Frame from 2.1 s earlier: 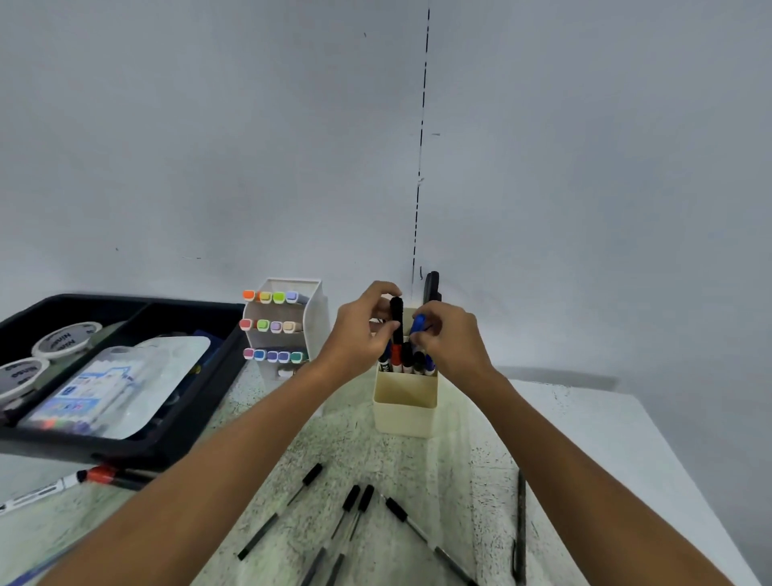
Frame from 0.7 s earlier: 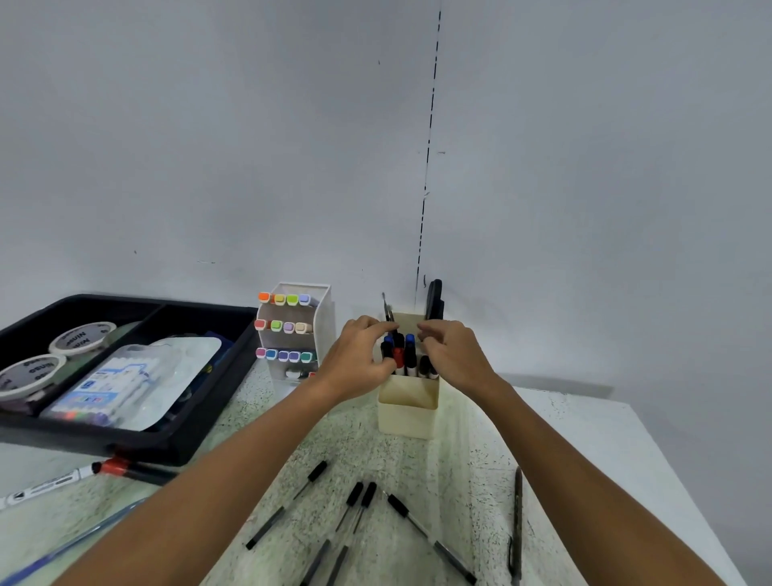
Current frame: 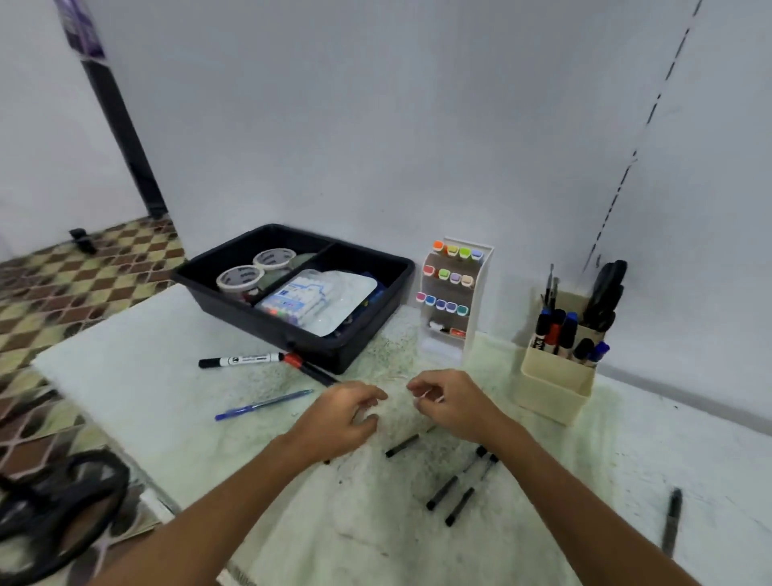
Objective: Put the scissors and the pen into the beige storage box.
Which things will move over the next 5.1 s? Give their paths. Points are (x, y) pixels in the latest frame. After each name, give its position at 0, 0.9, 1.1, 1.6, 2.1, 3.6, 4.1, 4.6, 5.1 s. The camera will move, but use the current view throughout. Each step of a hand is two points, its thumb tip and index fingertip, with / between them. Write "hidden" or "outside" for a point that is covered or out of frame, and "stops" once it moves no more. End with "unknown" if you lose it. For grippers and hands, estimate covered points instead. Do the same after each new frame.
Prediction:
white marker with black cap: (241, 360) (241, 360) (243, 364) (240, 359) (380, 348) (577, 333) (579, 338) (578, 344) (578, 344)
black marker with red cap: (310, 370) (310, 370) (315, 383) (285, 365) (419, 369) (599, 331) (604, 335) hidden hidden
left hand: (376, 414)/(386, 393) (207, 370)/(208, 361) (207, 373)/(205, 368) (214, 341)/(213, 324) (377, 315)/(382, 296) (584, 317)/(597, 307) (570, 338)/(586, 308) (490, 454)/(491, 427) (490, 475)/(488, 431)
right hand: (416, 398)/(407, 387) (283, 370)/(284, 349) (280, 373)/(283, 351) (269, 368)/(266, 350) (410, 343)/(407, 319) (609, 327)/(594, 323) (621, 344)/(599, 322) (562, 463)/(559, 437) (524, 474)/(531, 458)

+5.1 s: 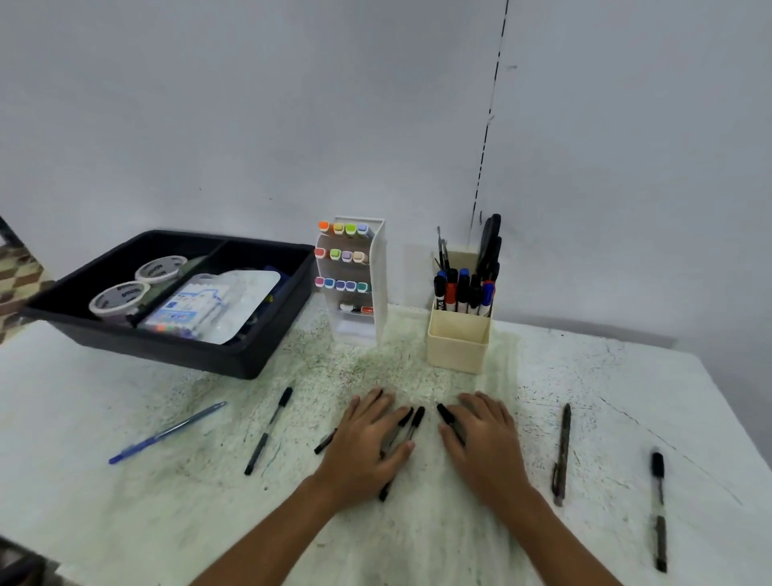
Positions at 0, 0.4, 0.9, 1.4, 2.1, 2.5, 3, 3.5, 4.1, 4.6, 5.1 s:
black-capped ballpoint pen: (451, 422) (456, 412) (475, 448) (456, 430) (429, 437) (428, 436) (392, 421) hidden hidden hidden hidden
black-capped ballpoint pen: (403, 449) (403, 449) (418, 425) (432, 432) (411, 447) (412, 447) hidden hidden hidden hidden hidden
black-capped ballpoint pen: (396, 433) (396, 433) (396, 433) (391, 424) (403, 417) (405, 440) hidden hidden hidden hidden hidden
black-capped ballpoint pen: (338, 431) (338, 431) (338, 431) (338, 431) (338, 431) (346, 416) (362, 399) hidden hidden hidden hidden
black-capped ballpoint pen: (269, 430) (269, 430) (269, 430) (269, 430) (269, 430) (269, 430) (269, 430) (269, 430) (269, 418) (288, 414) hidden
bunch of pens: hidden hidden hidden (445, 431) (420, 439) (415, 439) (384, 423) (346, 408) (323, 421) (300, 414) (262, 432)
left hand: (413, 437)/(408, 397) (401, 440)/(398, 422) (410, 432)/(409, 433) (394, 427)/(394, 419) (394, 422)/(398, 419) (349, 427)/(348, 411) (344, 412)/(355, 405) (319, 419)/(324, 410) (265, 427)/(265, 431) (270, 418)/(270, 412) (163, 442)/(167, 436)
right hand: (446, 427)/(450, 411) (453, 419)/(458, 418) (455, 412)/(448, 418) (445, 390)/(429, 401) (413, 399)/(400, 401) (405, 407)/(404, 401) (354, 392)/(365, 386) (328, 382)/(327, 388) (310, 390)/(311, 385) (292, 379)/(293, 371) (255, 398)/(255, 394)

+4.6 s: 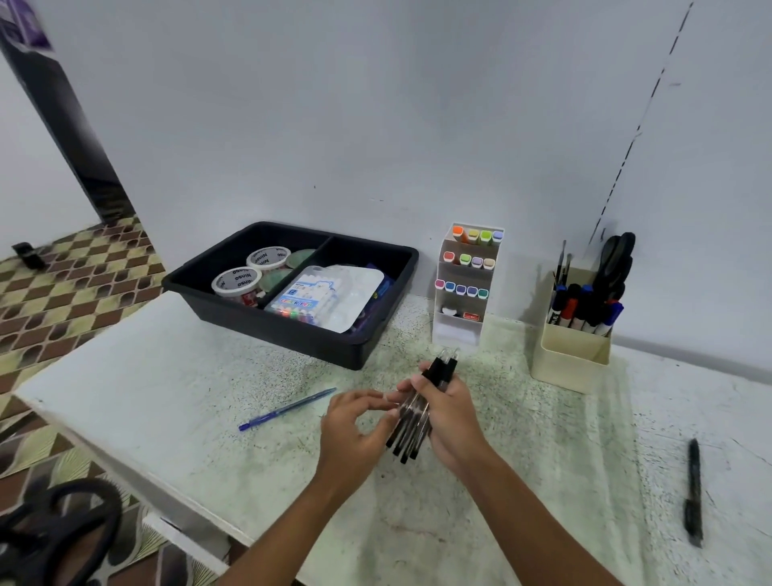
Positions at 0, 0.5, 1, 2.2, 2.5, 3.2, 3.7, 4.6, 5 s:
blue ballpoint pen: (287, 408) (288, 413) (389, 397) (698, 443) outside outside outside outside outside
dark retractable pen: (694, 492) (694, 492) (694, 492) (694, 492) (694, 492) (754, 443) outside outside outside
black-capped ballpoint pen: outside outside outside outside outside outside outside outside (760, 417)
bunch of pens: (421, 410) (386, 422) (408, 403) (716, 453) outside outside outside outside outside
left hand: (394, 410)/(396, 404) (284, 418)/(286, 413) (373, 406)/(382, 408) (616, 424)/(633, 442) (726, 500)/(701, 451) (728, 457)/(749, 454) (761, 488)/(770, 482) (732, 458)/(728, 457) (695, 424)/(700, 431)
right hand: (415, 376)/(415, 367) (380, 388)/(380, 385) (401, 370)/(398, 369) (697, 421)/(702, 410) outside outside outside outside outside

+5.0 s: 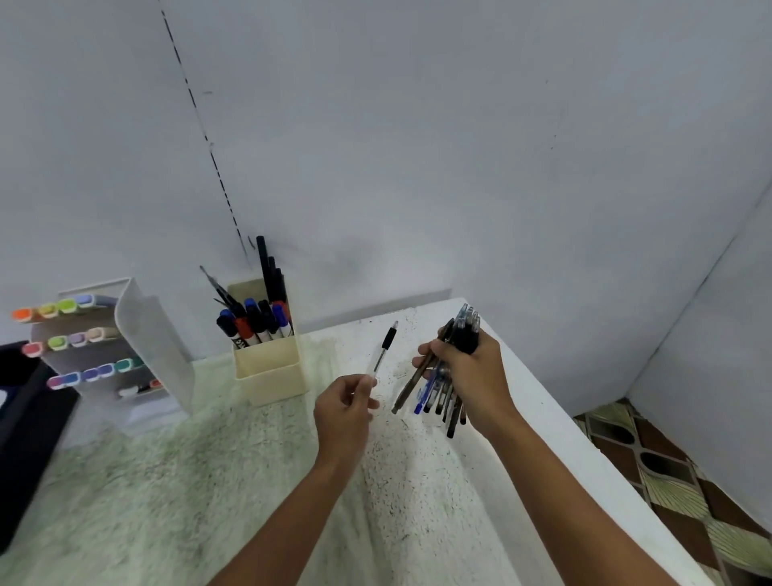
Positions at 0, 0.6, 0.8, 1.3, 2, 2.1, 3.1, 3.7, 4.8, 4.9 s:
blue ballpoint pen: (439, 362) (405, 373) (393, 370) (351, 367) (274, 380) (263, 363) (232, 336) (247, 356) (239, 363) (240, 361)
dark retractable pen: (421, 369) (395, 376) (385, 368) (339, 377) (264, 388) (254, 371) hidden hidden hidden hidden
black-capped ballpoint pen: (380, 356) (374, 367) (372, 370) hidden hidden hidden hidden hidden hidden hidden
bunch of pens: (448, 369) (417, 377) (406, 374) (363, 370) (292, 380) (283, 363) (249, 349) (264, 365) (277, 364) (277, 362)
left hand: (366, 378)/(372, 380) (361, 389)/(369, 389) (365, 394)/(371, 392) (312, 395)/(330, 393) (241, 391)/(291, 388) (224, 382)/(256, 379) (188, 341)/(188, 328) (222, 369)/(220, 341) (246, 373)/(243, 344) (245, 373)/(243, 349)
right hand: (438, 342)/(439, 338) (403, 350)/(400, 349) (389, 348)/(389, 340) (343, 345)/(343, 339) (253, 363)/(251, 355) (240, 348)/(237, 343) (219, 369)/(214, 359) (241, 383)/(235, 337) (277, 368)/(271, 333) (277, 368)/(272, 334)

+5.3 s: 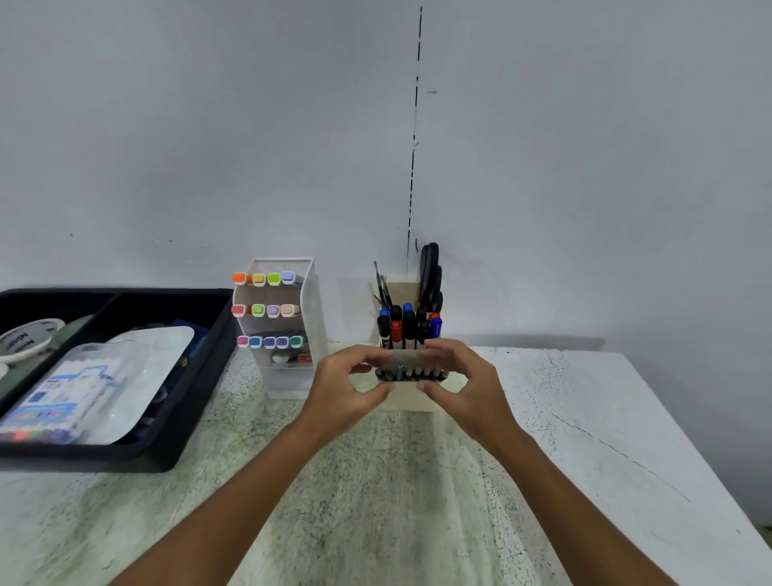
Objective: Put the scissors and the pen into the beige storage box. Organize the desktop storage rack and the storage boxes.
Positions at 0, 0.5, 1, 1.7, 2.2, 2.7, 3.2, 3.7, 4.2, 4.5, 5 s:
bunch of pens: (411, 372) (411, 373) (376, 381) stops
left hand: (393, 384)/(393, 352) (390, 385)/(397, 360) (348, 358)/(351, 324) (233, 271)/(245, 272) (240, 243)/(262, 267) (251, 274)/(264, 280) (234, 239)/(268, 262) (257, 200)/(284, 237) (261, 267)/(271, 283) (256, 269)/(273, 291) (247, 240)/(278, 261)
right hand: (419, 384)/(424, 343) (420, 381)/(416, 365) (382, 330)/(379, 309) (300, 297)/(292, 264) (312, 290)/(305, 266) (286, 267)/(280, 276) (293, 258)/(284, 274) (300, 245)/(302, 258) (294, 265)/(282, 278) stops

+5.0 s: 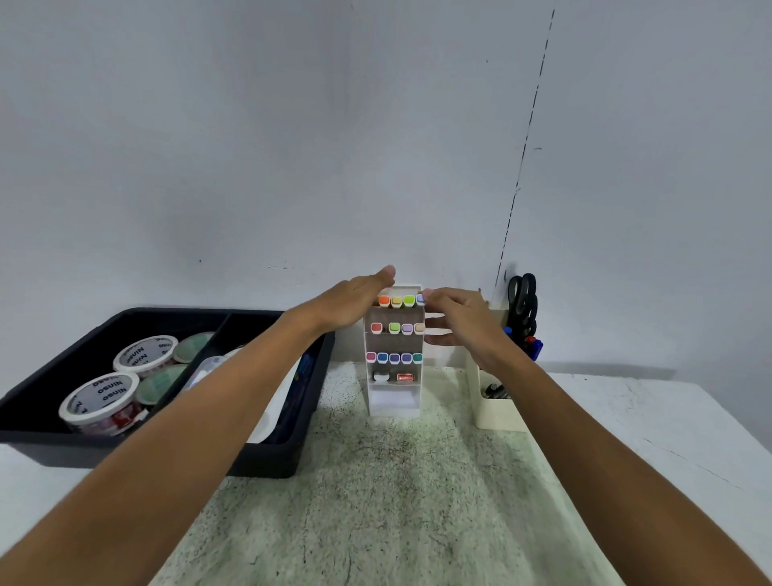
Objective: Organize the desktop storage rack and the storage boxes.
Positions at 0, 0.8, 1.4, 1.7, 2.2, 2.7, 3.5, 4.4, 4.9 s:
left hand: (396, 265)/(400, 285) (371, 319)/(385, 330) (381, 310)/(393, 339) (380, 307)/(368, 302) (400, 331)/(379, 285) (398, 329)/(375, 282) (388, 292)/(403, 334) (363, 364)/(367, 352) (369, 350)/(372, 350)
right hand: (424, 291)/(411, 302) (433, 323)/(424, 324) (432, 321)/(418, 322) (419, 319)/(430, 306) (400, 326)/(421, 281) (399, 328)/(418, 281) (424, 310)/(417, 309) (409, 359)/(416, 328) (419, 371)/(418, 356)

